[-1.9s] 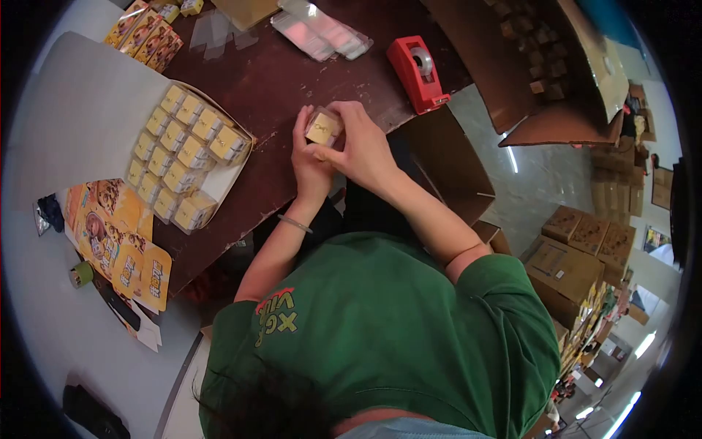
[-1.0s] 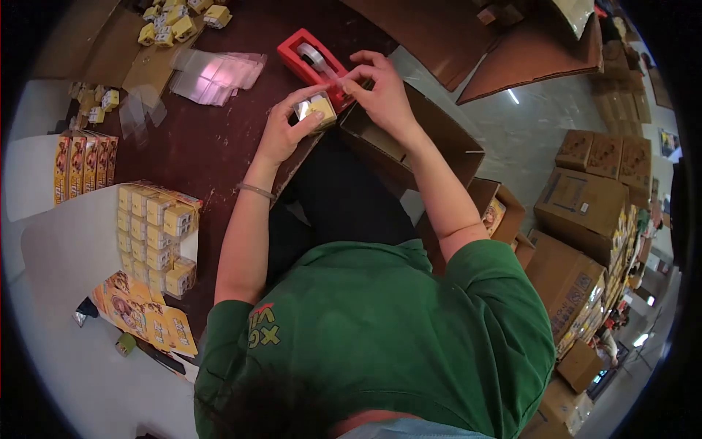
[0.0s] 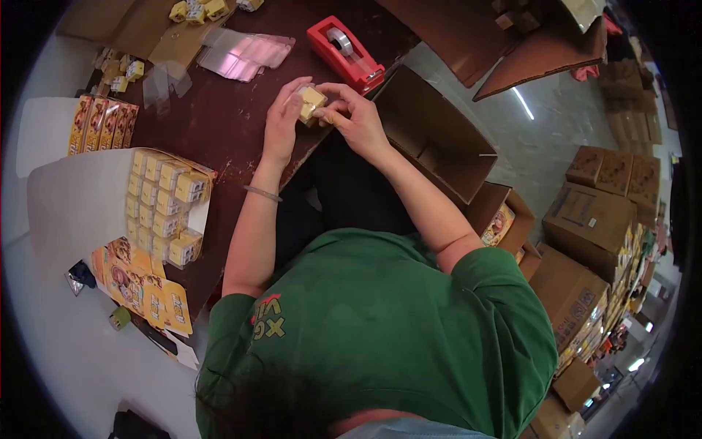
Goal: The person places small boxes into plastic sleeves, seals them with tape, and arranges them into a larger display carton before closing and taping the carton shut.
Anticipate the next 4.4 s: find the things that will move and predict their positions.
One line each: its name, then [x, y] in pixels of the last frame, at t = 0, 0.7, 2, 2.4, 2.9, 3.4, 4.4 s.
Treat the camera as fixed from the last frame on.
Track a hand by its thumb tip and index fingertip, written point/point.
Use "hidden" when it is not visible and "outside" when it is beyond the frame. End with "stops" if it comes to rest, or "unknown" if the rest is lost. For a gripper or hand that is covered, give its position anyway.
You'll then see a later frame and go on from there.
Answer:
clear sleeve packed with yellow boxes: [311, 105] [309, 102] [319, 97] [235, 182] [183, 202] [190, 189] [190, 189]
clear plastic sleeve: hidden hidden hidden hidden hidden [228, 35] [295, 211]
left hand: [301, 95]/[307, 79] [321, 100]/[315, 67] [312, 84]/[314, 73] [206, 234]/[204, 223] [192, 244]/[178, 234] [256, 187]/[244, 166] [270, 201]/[304, 184]
right hand: [318, 111]/[318, 88] [321, 111]/[320, 72] [328, 128]/[334, 96] [235, 209]/[208, 172] [177, 217]/[165, 212] [236, 29]/[246, 24] [298, 209]/[292, 203]

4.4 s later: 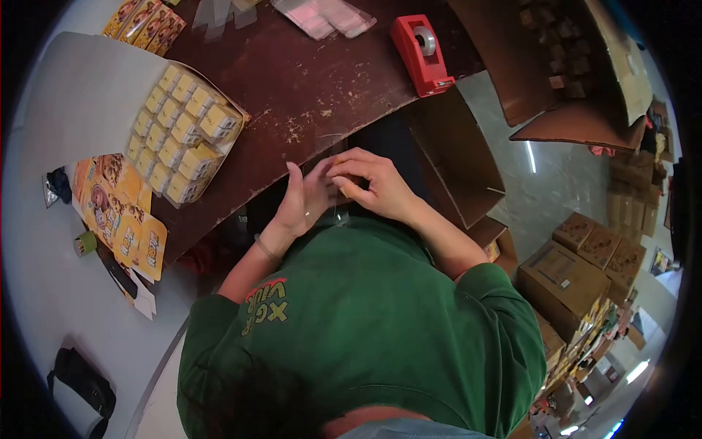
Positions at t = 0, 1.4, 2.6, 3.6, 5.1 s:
clear plastic sleeve: [332, 181] [325, 203] [302, 117] [381, 163] [323, 132]
small orange printed box: hidden hidden hidden [360, 89] [294, 139]
left hand: [311, 163]/[346, 159] [320, 199]/[320, 166] [270, 94]/[283, 100] [350, 100]/[363, 78] [266, 122]/[289, 103]
right hand: [339, 180]/[333, 173] [332, 193]/[325, 186] outside [374, 117]/[356, 76] [321, 176]/[310, 144]

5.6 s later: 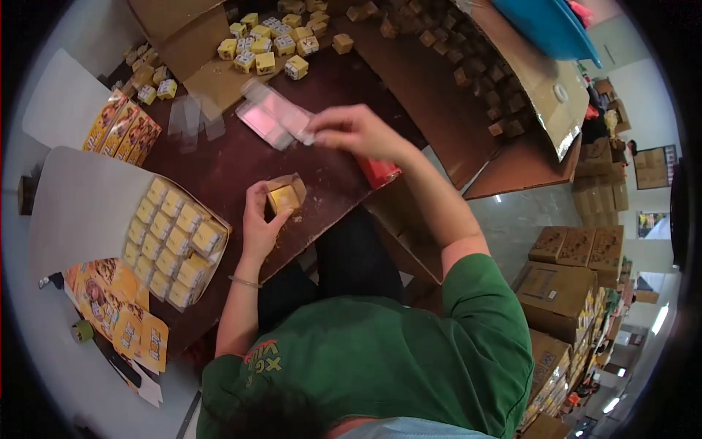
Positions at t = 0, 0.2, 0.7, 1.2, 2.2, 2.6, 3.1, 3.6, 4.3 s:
clear plastic sleeve: [285, 195] [280, 192] [280, 190] [262, 231] [273, 226] [279, 225] [279, 229] [278, 230] [285, 221]
small orange printed box: [283, 199] [280, 192] [280, 190] [264, 232] [273, 227] [279, 228] hidden hidden hidden
small yellow cube with white keys: [342, 44] [342, 44] [326, 88] [298, 214] [301, 216] [268, 217] [278, 228] [277, 230] [284, 221]
left hand: [294, 211]/[274, 182] [288, 205]/[265, 186] [287, 204]/[264, 183] [270, 242]/[248, 224] [281, 242]/[262, 219] [284, 243]/[266, 218] [284, 243]/[268, 214] [272, 230]/[276, 213] [304, 236]/[273, 209]
right hand: [320, 143]/[309, 132] [343, 57]/[351, 42] [340, 96]/[320, 70] [309, 203]/[285, 195] [304, 223]/[298, 200] [266, 224]/[254, 198] [275, 219]/[271, 214] [279, 232]/[271, 217] [275, 241]/[287, 208]

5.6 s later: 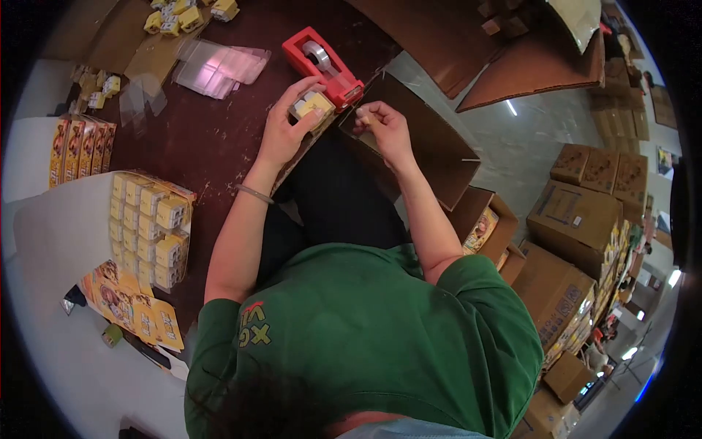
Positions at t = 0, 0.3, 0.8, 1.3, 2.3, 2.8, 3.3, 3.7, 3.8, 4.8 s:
clear plastic sleeve: [313, 109] [305, 119] [299, 127] [322, 109] [276, 165] [136, 257] [151, 248] [160, 246] stops
small orange printed box: hidden hidden [299, 127] [322, 109] [287, 170] [142, 264] [157, 252] hidden hidden hidden
small yellow cube with white keys: [313, 109] [305, 119] hidden hidden [268, 152] [136, 243] [151, 238] [155, 244] stops
yellow display carton: [149, 229] [149, 229] [149, 229] [149, 229] [149, 229] [149, 229] [149, 229] [149, 229] [144, 230] [211, 159]
piece of clear tape: [358, 117] [311, 123] hidden hidden hidden hidden hidden hidden hidden hidden
left hand: [318, 106]/[319, 77] [303, 113]/[307, 90] [275, 125]/[277, 101] [326, 111]/[332, 90] [250, 143]/[271, 136] [171, 270]/[161, 259] [170, 273]/[159, 263] [152, 281]/[139, 274] [139, 293]/[123, 286] [139, 201]/[130, 182]
right hand: [359, 111]/[356, 112] [318, 121]/[324, 110] [296, 147]/[293, 103] [360, 88]/[363, 84] [299, 185]/[271, 170] [150, 241]/[115, 243] [164, 233]/[135, 244] [172, 239]/[142, 241] [166, 240]/[133, 231] [184, 16]/[188, 18]

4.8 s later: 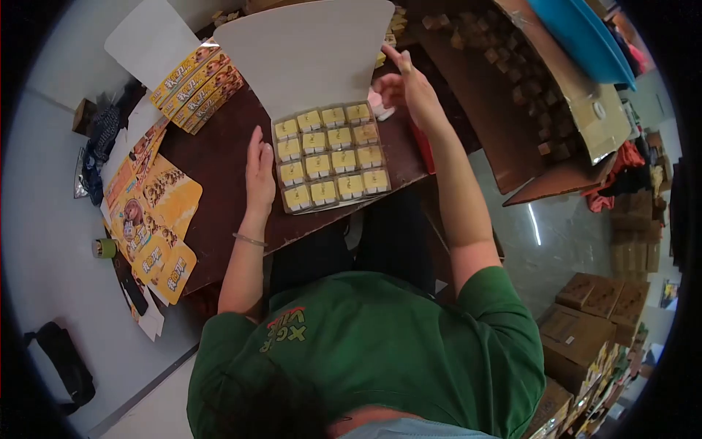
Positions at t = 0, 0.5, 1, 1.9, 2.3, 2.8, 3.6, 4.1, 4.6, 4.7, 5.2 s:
yellow display carton: [330, 157] [328, 157] [332, 160] [332, 163] [336, 159] [350, 154] [350, 154] [350, 154] [351, 153] [352, 157] [361, 182]
piece of clear tape: hidden hidden hidden hidden hidden [435, 148] [449, 206] [427, 225] [404, 179] [407, 181] [386, 245]
left hand: [265, 145]/[258, 129] [302, 195]/[278, 142] [298, 197]/[285, 176] [302, 223]/[292, 203] [311, 200]/[290, 172] [419, 226]/[434, 197] [451, 175]/[448, 171] [431, 227]/[443, 211] [381, 188]/[392, 149] [383, 199]/[394, 156] [385, 265]/[405, 229]
right hand: [401, 55]/[384, 54] [377, 179]/[379, 130] [377, 201]/[384, 170] [372, 211]/[376, 195] [385, 187]/[394, 165] [438, 152]/[435, 154] [454, 201]/[449, 203] [423, 227]/[420, 227] [407, 182]/[405, 178] [409, 186]/[408, 182] [388, 249]/[384, 251]

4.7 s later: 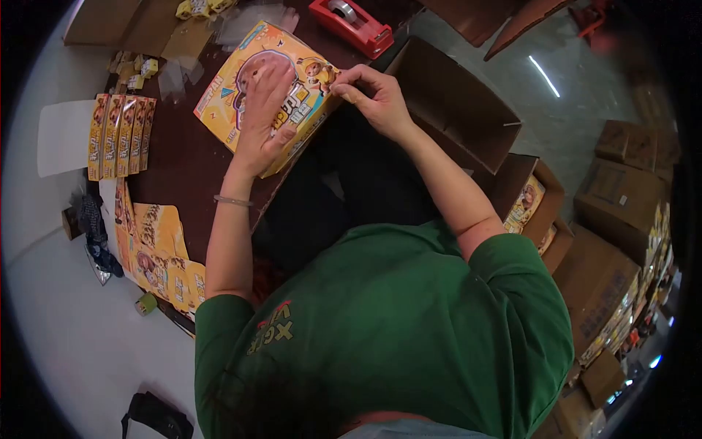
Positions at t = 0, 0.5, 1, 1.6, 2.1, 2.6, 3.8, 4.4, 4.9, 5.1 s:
yellow display carton: [269, 97] [297, 118] [291, 118] [293, 117] [286, 122] [286, 114] [455, 91] [418, 86] [410, 86] [410, 86]
piece of clear tape: [331, 88] [352, 170] [327, 157] [316, 168] hidden hidden hidden hidden hidden hidden
left hand: [296, 130]/[293, 72] [352, 197]/[354, 146] [328, 182]/[344, 142] [326, 177]/[338, 140] [280, 164]/[247, 117] [300, 161]/[296, 129] [402, 126]/[415, 108] [420, 128]/[421, 118] [290, 98]/[286, 77] [101, 157]/[101, 159]
right hand: [337, 92]/[334, 88] [356, 174]/[356, 177] [329, 158]/[330, 162] [320, 168]/[319, 171] [298, 53]/[281, 48] [314, 128]/[360, 100] [467, 107]/[467, 114] [388, 95]/[391, 92] [461, 115]/[460, 106] [463, 133]/[460, 121]

